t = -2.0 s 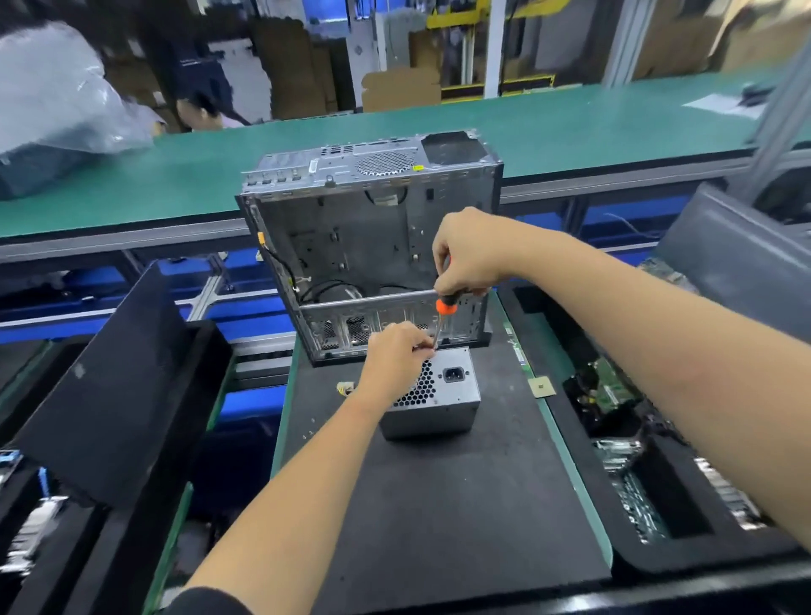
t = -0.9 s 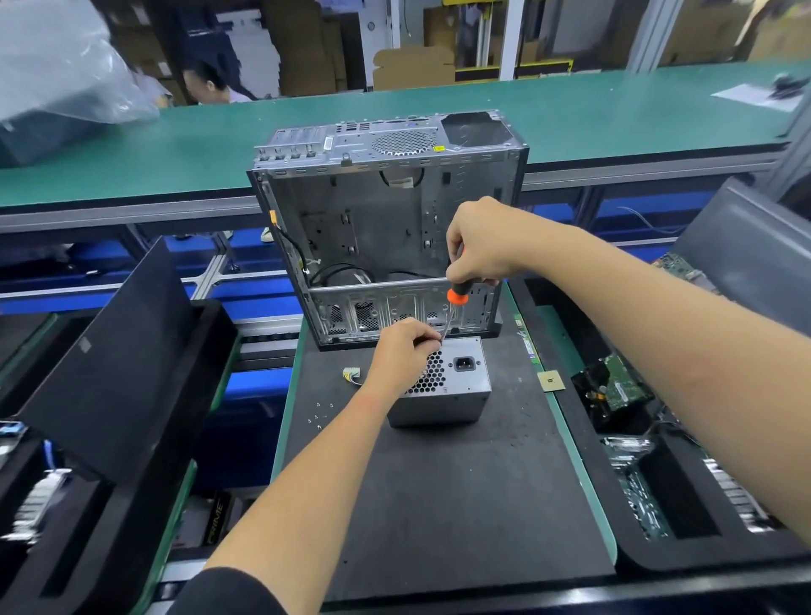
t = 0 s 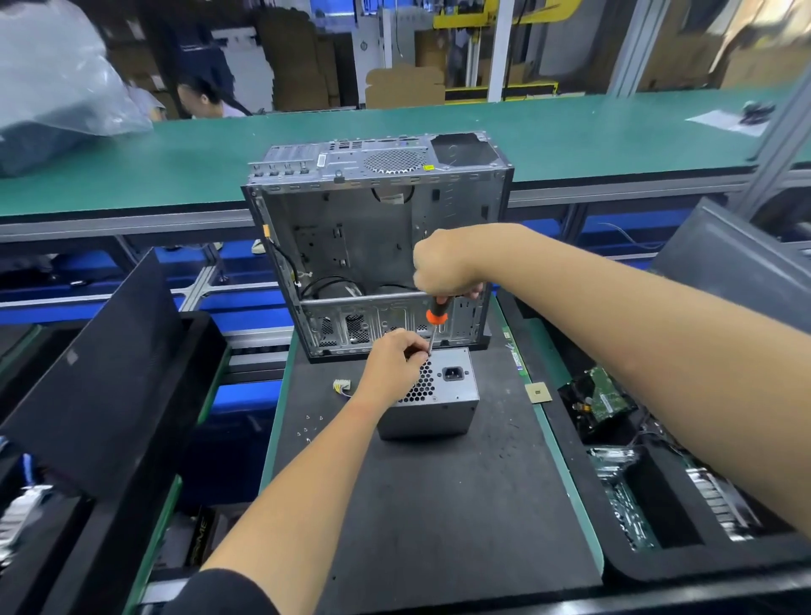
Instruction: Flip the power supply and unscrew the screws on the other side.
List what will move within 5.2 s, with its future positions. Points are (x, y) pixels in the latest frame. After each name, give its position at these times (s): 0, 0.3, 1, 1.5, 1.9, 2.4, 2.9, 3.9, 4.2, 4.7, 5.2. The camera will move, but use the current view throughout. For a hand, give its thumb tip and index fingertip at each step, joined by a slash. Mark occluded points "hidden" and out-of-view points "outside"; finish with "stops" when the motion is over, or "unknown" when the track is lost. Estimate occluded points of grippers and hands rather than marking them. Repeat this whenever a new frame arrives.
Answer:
orange and black screwdriver: (437, 314) (428, 311) (433, 305) (423, 311) (430, 309) (431, 308) (421, 310) (428, 307) (423, 310) (426, 311) (435, 311)
right hand: (423, 280)/(444, 288) (428, 301)/(415, 288) (441, 281)/(427, 274) (388, 270)/(420, 276) (433, 301)/(414, 278) (439, 292)/(413, 277) (411, 293)/(403, 276) (434, 285)/(414, 283) (416, 285)/(410, 280) (422, 295)/(414, 286) (406, 272)/(434, 270)

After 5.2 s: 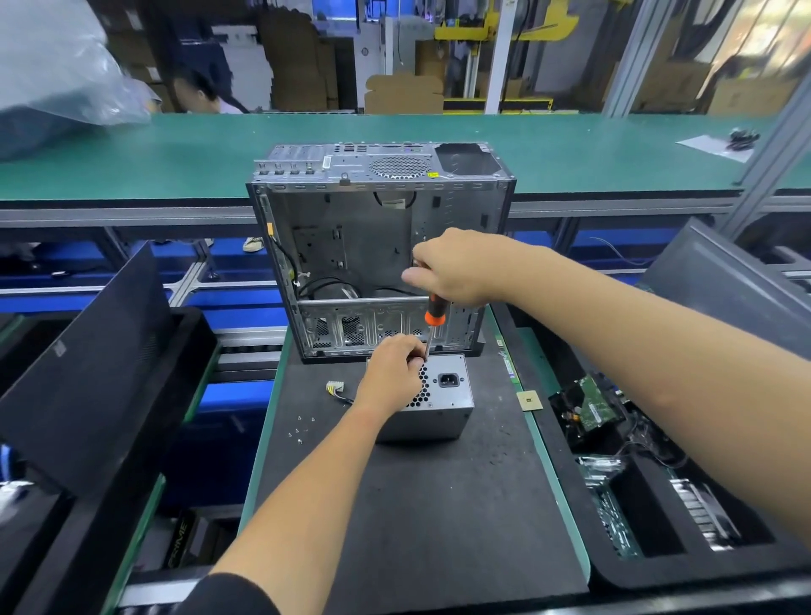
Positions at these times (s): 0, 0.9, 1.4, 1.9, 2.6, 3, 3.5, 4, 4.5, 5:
orange and black screwdriver: (436, 316) (445, 318) (437, 319) (443, 317) (461, 344) (449, 343) (436, 351) (438, 349) stops
left hand: (412, 358)/(423, 361) (415, 359)/(424, 358) (419, 359)/(424, 360) (418, 361)/(423, 360) (418, 355)/(424, 364) (417, 357)/(420, 364) (426, 349)/(418, 360) (426, 349)/(420, 348) (422, 349)/(424, 350) (431, 347)/(422, 354)
right hand: (409, 276)/(436, 276) (428, 278)/(458, 282) (433, 307)/(428, 291) (438, 306)/(440, 290) (469, 343)/(485, 346) (458, 352)/(460, 331) (450, 369)/(450, 365) (446, 367)/(449, 364) (458, 366)/(454, 361) (460, 369)/(454, 359)

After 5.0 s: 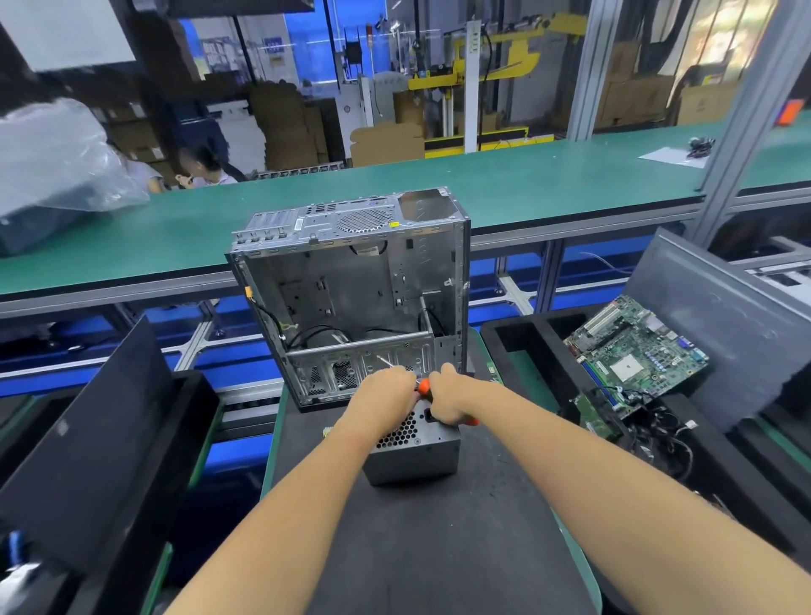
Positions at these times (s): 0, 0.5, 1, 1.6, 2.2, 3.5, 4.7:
orange and black screwdriver: (426, 387) (382, 359) (322, 403) (341, 393) (372, 388) (356, 418) (350, 421)
left hand: (414, 385)/(406, 393) (306, 408)/(316, 407) (274, 502)/(278, 503) (282, 484)/(285, 479) (361, 429)/(363, 424) (357, 450)/(364, 448) (357, 455)/(365, 457)
right hand: (444, 403)/(439, 393) (386, 362)/(398, 371) (341, 409)/(344, 406) (352, 395)/(358, 387) (362, 380)/(372, 366) (351, 407)/(355, 396) (329, 410)/(329, 397)

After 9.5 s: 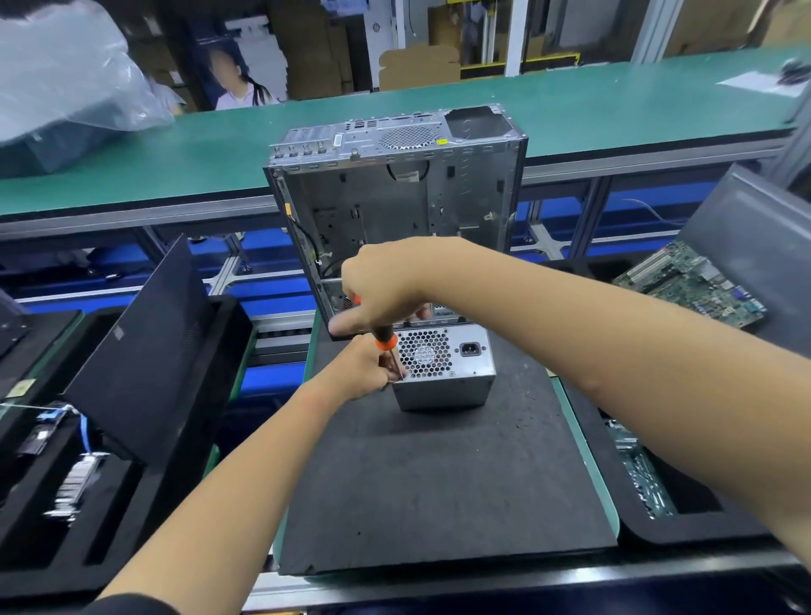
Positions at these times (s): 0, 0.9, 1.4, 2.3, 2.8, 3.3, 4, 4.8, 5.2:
orange and black screwdriver: (385, 339) (396, 331) (395, 338) (405, 332) (399, 331) (398, 332) (397, 338) stops
right hand: (336, 320)/(384, 311) (399, 316)/(383, 313) (374, 317)/(369, 305) (370, 292)/(406, 297) (391, 327)/(388, 303) (398, 314)/(382, 303) (395, 327)/(378, 313) (408, 316)/(393, 329) (391, 324)/(391, 316)

